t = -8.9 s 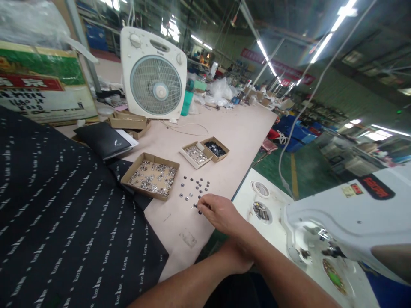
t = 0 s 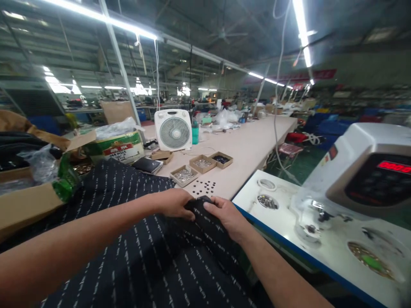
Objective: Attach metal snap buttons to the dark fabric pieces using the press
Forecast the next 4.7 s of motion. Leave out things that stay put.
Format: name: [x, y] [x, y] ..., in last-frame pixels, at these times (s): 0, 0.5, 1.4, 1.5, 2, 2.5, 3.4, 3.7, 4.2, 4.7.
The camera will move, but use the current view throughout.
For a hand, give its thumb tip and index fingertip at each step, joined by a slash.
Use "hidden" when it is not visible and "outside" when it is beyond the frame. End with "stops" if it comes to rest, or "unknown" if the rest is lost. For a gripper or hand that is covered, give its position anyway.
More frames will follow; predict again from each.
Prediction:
dark fabric piece with white lettering: [154, 252] [178, 235] outside outside outside outside [197, 304] [195, 306] [204, 306] [221, 306]
left hand: [194, 220]/[189, 214] [208, 185]/[204, 191] outside outside [228, 283]/[225, 293] [234, 263]/[233, 270] [228, 260]/[230, 266] [231, 260]/[234, 264] [236, 253]/[240, 261] [232, 258]/[234, 260]
right hand: [204, 206]/[202, 208] [215, 217]/[210, 216] outside outside [235, 288]/[232, 286] [242, 256]/[236, 270] [234, 259]/[235, 268] [237, 266]/[238, 275] [237, 255]/[237, 261] [241, 236]/[234, 239]

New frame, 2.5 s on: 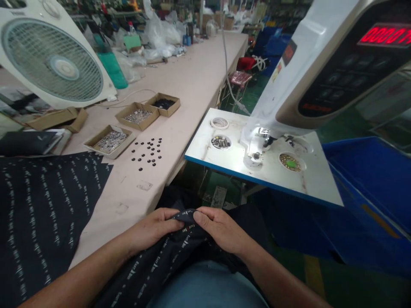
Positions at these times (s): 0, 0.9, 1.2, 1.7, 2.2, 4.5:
dark fabric piece with white lettering: [164, 257] [174, 246] [173, 248] [180, 245] [193, 238] hidden
left hand: [186, 224]/[189, 227] [179, 225]/[184, 227] [185, 221]/[189, 221] [188, 213]/[194, 215] [185, 219]/[188, 217] unknown
right hand: [193, 215]/[191, 226] [186, 220]/[190, 225] [191, 223]/[194, 229] [191, 212]/[192, 216] [190, 193]/[187, 195] [164, 171]/[160, 165]

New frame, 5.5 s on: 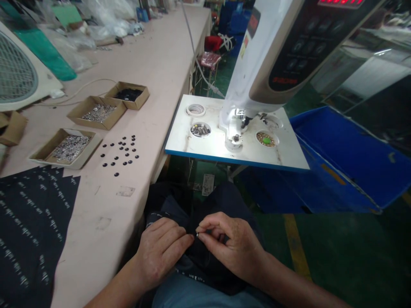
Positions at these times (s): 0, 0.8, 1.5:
dark fabric piece with white lettering: [189, 267] [190, 257] [191, 230]
left hand: [186, 246]/[195, 240] [187, 238]/[194, 235] [195, 232]/[196, 233]
right hand: [202, 236]/[199, 230] [201, 258]/[195, 234] [206, 231]/[190, 221]

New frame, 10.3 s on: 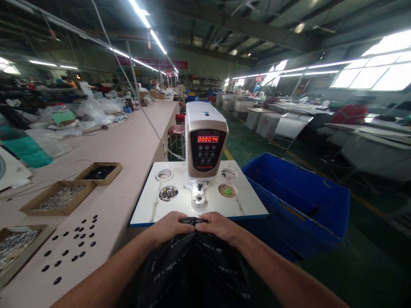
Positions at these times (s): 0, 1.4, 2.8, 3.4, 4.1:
dark fabric piece with white lettering: [189, 265] [198, 228] stops
left hand: [196, 229]/[192, 232] [200, 196]/[201, 197] [202, 194]/[202, 194] [201, 195]/[200, 197] [197, 196]/[196, 196]
right hand: [195, 227]/[198, 231] [202, 198]/[203, 188] [202, 192]/[200, 193] stops

